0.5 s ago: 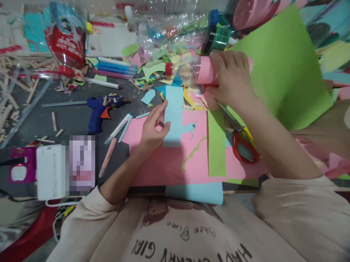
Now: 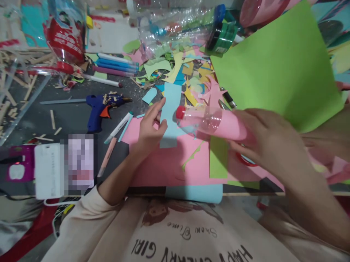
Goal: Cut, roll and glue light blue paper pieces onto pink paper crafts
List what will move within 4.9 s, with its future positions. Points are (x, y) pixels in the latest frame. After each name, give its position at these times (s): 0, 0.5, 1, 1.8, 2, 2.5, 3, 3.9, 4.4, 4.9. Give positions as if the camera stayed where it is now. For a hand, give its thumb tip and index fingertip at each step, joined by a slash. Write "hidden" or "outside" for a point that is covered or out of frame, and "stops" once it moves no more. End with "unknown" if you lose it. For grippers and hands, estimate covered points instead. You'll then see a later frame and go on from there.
clear plastic bottle wrapped in pink paper: (219, 123) (210, 134) (211, 134) (238, 84) stops
light blue paper strip: (171, 115) (175, 133) (172, 122) (180, 120) (184, 130) (179, 138) (183, 140) (180, 140) (180, 145) (179, 143)
left hand: (165, 121)/(166, 99) (172, 120)/(171, 102) (174, 121)/(176, 112) (179, 124)/(171, 102) (183, 127)/(181, 112) (170, 123)/(178, 123) (177, 122)/(179, 117) (173, 121)/(176, 119) (179, 127)/(176, 119) (178, 122)/(175, 129)
right hand: (227, 138)/(232, 113) (212, 150)/(217, 127) (214, 150)/(217, 127) (192, 111)/(188, 105) (185, 118)/(184, 115) (188, 117)/(181, 120) (179, 128)/(178, 118) (182, 126)/(181, 118) (180, 127)/(180, 126) (182, 125)/(184, 127)

